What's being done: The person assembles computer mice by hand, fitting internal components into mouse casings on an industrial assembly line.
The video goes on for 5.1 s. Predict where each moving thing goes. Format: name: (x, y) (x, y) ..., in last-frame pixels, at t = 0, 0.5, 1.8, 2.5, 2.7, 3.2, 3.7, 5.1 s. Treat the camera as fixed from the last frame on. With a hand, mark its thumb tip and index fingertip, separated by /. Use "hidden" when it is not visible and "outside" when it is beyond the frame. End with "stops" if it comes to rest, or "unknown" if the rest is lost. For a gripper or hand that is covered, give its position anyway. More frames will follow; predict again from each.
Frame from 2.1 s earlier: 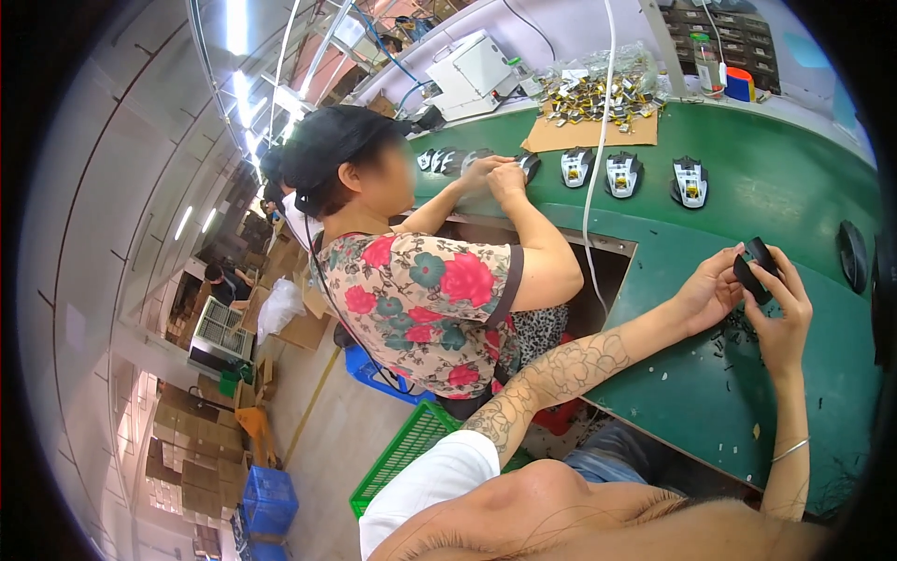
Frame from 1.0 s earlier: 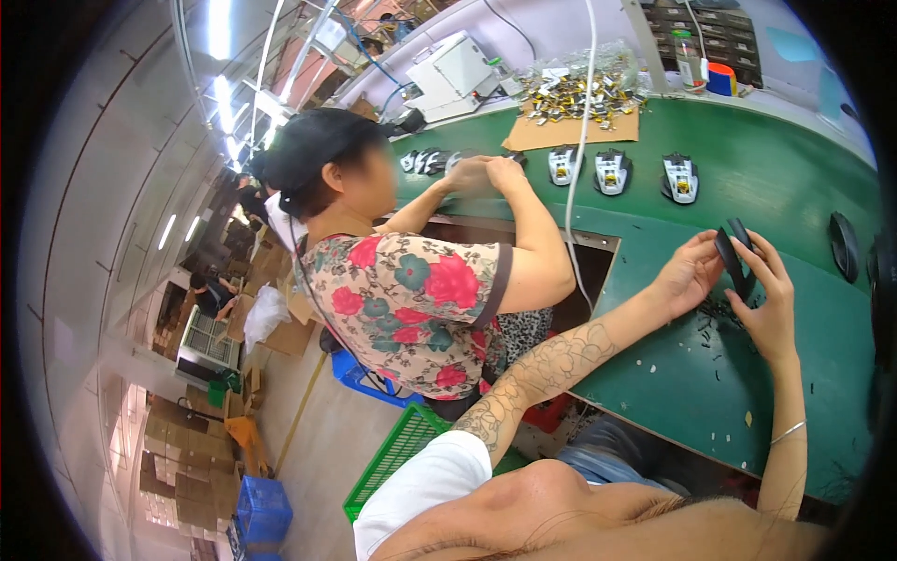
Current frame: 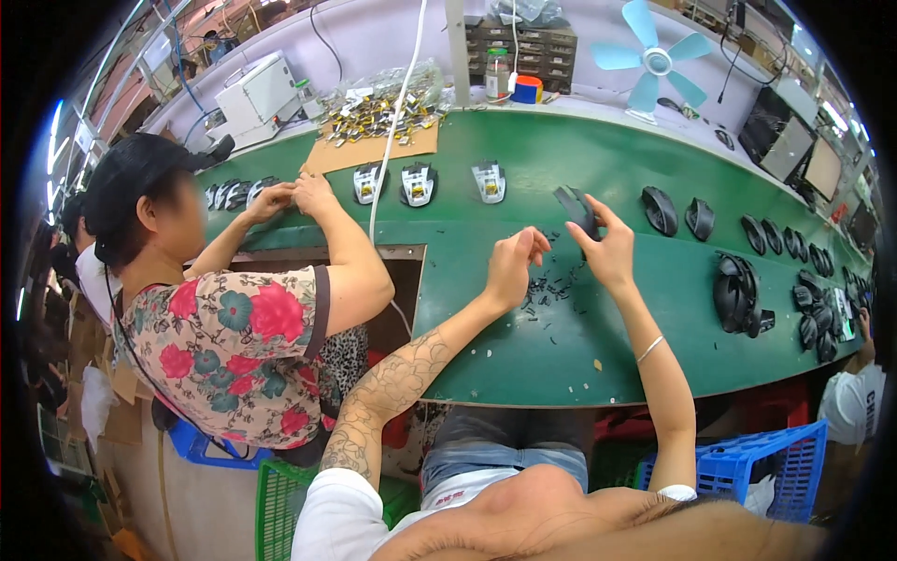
black mouse top cover: (579, 212) (487, 178) (539, 218) (559, 242) (615, 212) (646, 208) stops
black mouse top cover: hidden hidden hidden hidden hidden hidden (723, 267) (545, 236)
black and silver mouse body: (488, 182) (483, 190) (524, 231) (537, 250) (597, 215) (625, 215) (625, 215) hidden
left hand: (528, 226)/(544, 253) (483, 217)/(495, 243) (537, 230)/(527, 215) (498, 218)/(529, 222) (488, 224)/(520, 213) (499, 215)/(531, 210) (486, 210)/(524, 212) (525, 225)/(532, 228)
right hand: (570, 226)/(587, 197) (477, 179)/(495, 177) (568, 219)/(547, 213) (581, 229)/(564, 231) (630, 207)/(619, 211) (711, 235)/(726, 220) (737, 260)/(750, 272) (544, 253)/(549, 216)

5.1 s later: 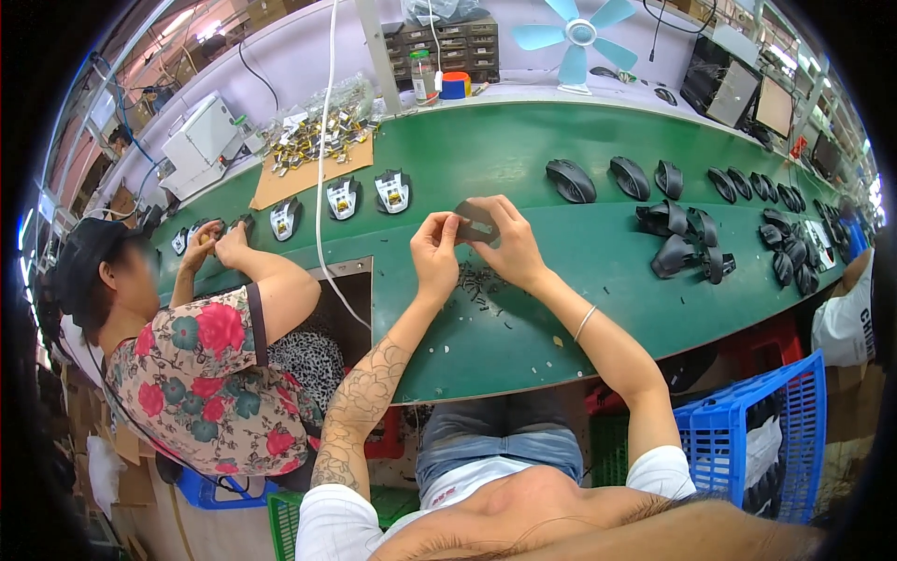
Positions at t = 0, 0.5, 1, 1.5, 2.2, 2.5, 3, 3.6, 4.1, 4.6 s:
black mouse top cover: (475, 223) (469, 215) (462, 218) (473, 196) (394, 179) (397, 176) (420, 190) (465, 202) (458, 209) (461, 216)
black and silver mouse body: (392, 191) (392, 191) (392, 191) (392, 191) (403, 196) (407, 198) (415, 201) (459, 216) (452, 223) (458, 230)
left hand: (454, 216)/(463, 218) (447, 210)/(455, 213) (442, 213)/(449, 217) (413, 210)/(444, 220) (365, 214)/(399, 220) (364, 212)/(397, 218) (416, 195)/(418, 198) (472, 221)/(453, 206) (470, 225)/(448, 205) (418, 207)/(444, 208)
right hand: (477, 239)/(473, 203) (470, 236)/(467, 198) (462, 243)/(456, 206) (474, 219)/(477, 193) (392, 191)/(411, 171) (394, 194)/(414, 162) (441, 214)/(448, 170) (503, 202)/(490, 196) (494, 208)/(481, 207) (495, 209)/(481, 211)

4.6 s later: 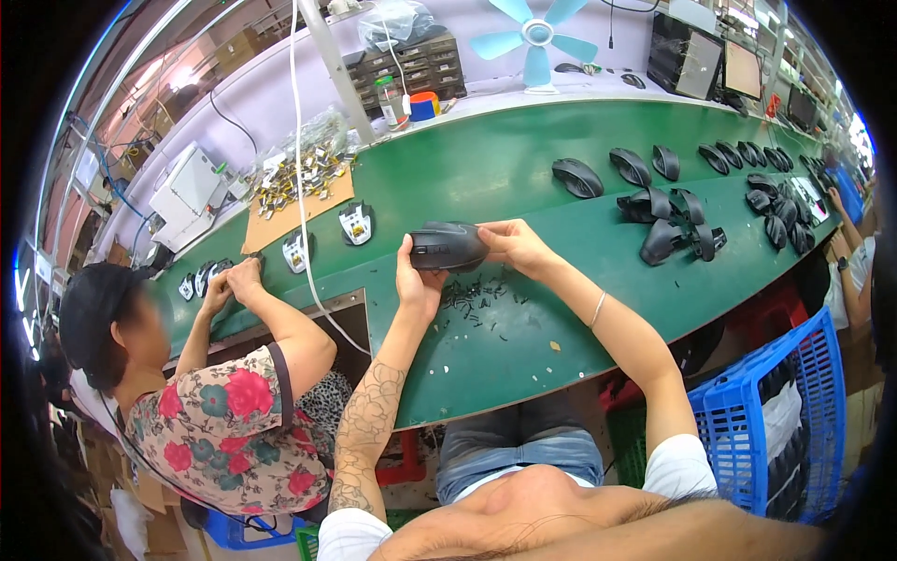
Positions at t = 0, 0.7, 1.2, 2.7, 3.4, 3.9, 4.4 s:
black mouse top cover: (447, 243) (525, 187) (548, 188) stops
black mouse top cover: hidden hidden hidden (460, 245) (459, 234) (486, 220) (457, 248)
black and silver mouse body: (446, 257) (513, 197) hidden hidden hidden hidden hidden
black and silver mouse body: (356, 222) (356, 222) (356, 222) (356, 222) (370, 214) (432, 240) (452, 259)
left hand: (405, 236)/(430, 233) (399, 235)/(437, 224) (404, 233)/(442, 225) (441, 244)/(452, 252) (382, 205)/(342, 220) (414, 221)/(422, 224) (429, 249)/(445, 243)
right hand: (480, 228)/(467, 231) (526, 200)/(543, 186) (619, 182)/(630, 174) (467, 263)/(462, 220) (469, 255)/(465, 239) (478, 246)/(482, 202) (466, 279)/(469, 227)

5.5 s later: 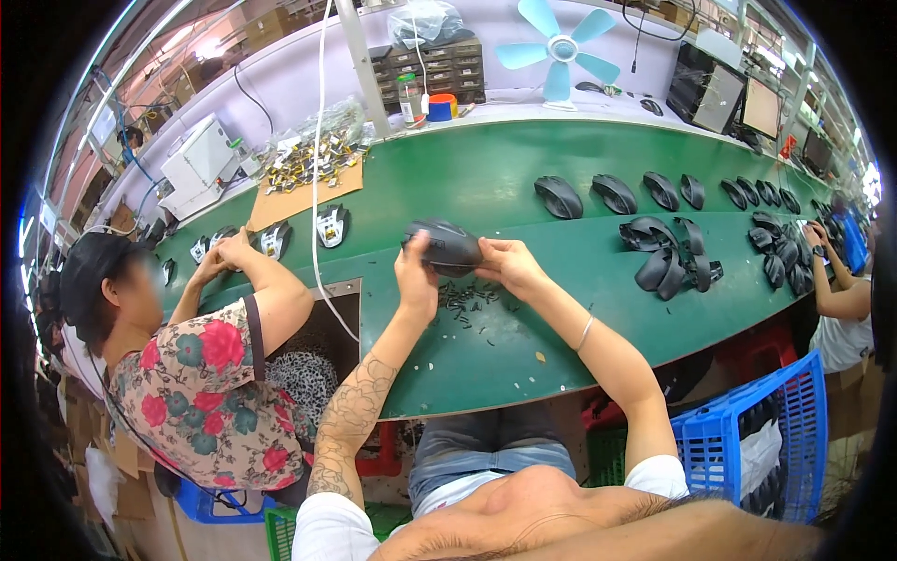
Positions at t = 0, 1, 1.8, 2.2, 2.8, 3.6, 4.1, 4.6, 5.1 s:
black mouse top cover: (446, 243) (524, 197) stops
black mouse top cover: hidden hidden hidden (642, 188) (442, 261) (457, 250) (468, 214) (473, 223) (467, 223)
left hand: (436, 238)/(428, 226) (419, 233)/(452, 233) (424, 232)/(450, 236) (425, 228)/(449, 231) (422, 225)/(434, 222) (434, 235)/(446, 243) (666, 388)/(676, 358) (656, 471)/(742, 493) (531, 473)/(580, 493)
right hand: (480, 238)/(467, 246) (565, 204)/(565, 193) (648, 214)/(651, 197) (637, 190)/(636, 174) (470, 273)/(450, 249) (467, 267)/(455, 228) (478, 236)/(467, 210) (476, 244)/(467, 224) (470, 247)/(462, 227)

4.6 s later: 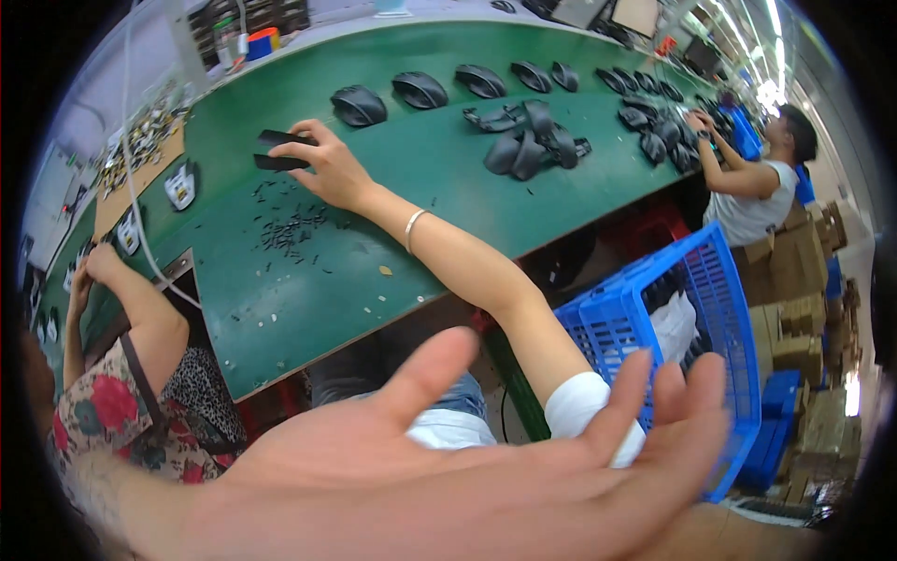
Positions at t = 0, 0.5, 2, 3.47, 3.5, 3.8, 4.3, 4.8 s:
black mouse top cover: (285, 151) (284, 152) (249, 164) (248, 186) (249, 188) (247, 184) (335, 115) (341, 106)
black and silver mouse body: (182, 185) (182, 185) (226, 201) (260, 206) (261, 207) (258, 204) (338, 129) hidden
left hand: (540, 400)/(669, 410) (394, 424)/(462, 433) (188, 202)/(214, 184) (229, 191)/(244, 178) (220, 192)/(241, 180) (208, 197)/(234, 187) (199, 198)/(237, 180) (202, 202)/(234, 189)
right hand: (293, 174)/(276, 155) (287, 179)/(272, 160) (286, 190)/(270, 160) (296, 180)/(289, 185) (295, 180)/(288, 184) (290, 179)/(285, 184) (360, 117)/(367, 119) (401, 114)/(397, 109)

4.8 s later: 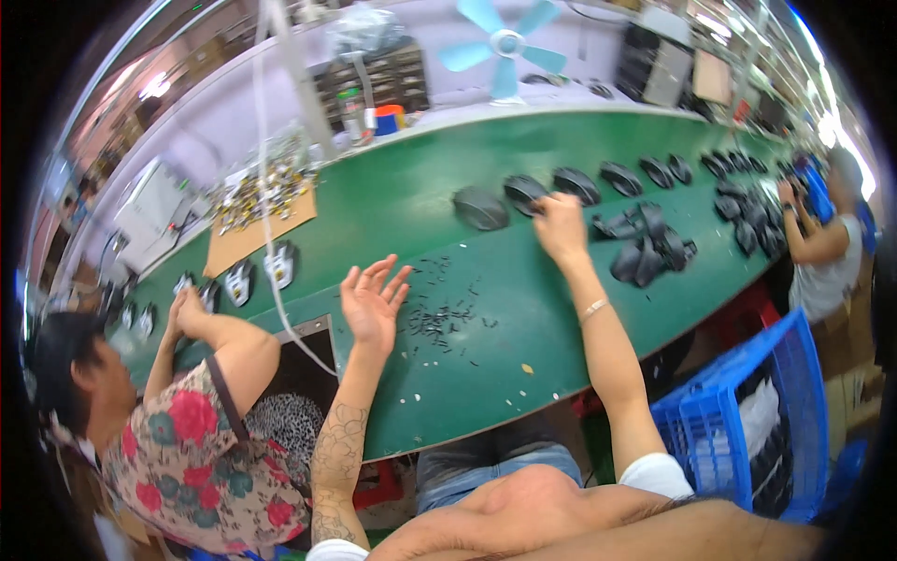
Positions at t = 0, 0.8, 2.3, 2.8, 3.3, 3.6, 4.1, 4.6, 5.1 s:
black mouse top cover: (617, 224) hidden (425, 250) (438, 268) (432, 261) (434, 261) (445, 257) (458, 242) (440, 249)
black and silver mouse body: (280, 264) (280, 264) (280, 264) (280, 264) (280, 264) (280, 264) (350, 230) (396, 267) (401, 267)
left hand: (353, 268)/(386, 262) (379, 254)/(403, 258) (397, 260)/(404, 262) (414, 271)/(416, 282) (404, 262)/(411, 264) (348, 223)/(300, 226) (361, 212)/(351, 228) (380, 244)/(390, 243) (379, 246)/(406, 241)
right hand: (544, 213)/(540, 207) (598, 209)/(595, 204) (449, 261)/(454, 216) (450, 287)/(434, 249) (449, 282)/(429, 257) (451, 281)/(429, 264) (458, 273)/(441, 260) (459, 265)/(456, 245) (446, 280)/(437, 230)

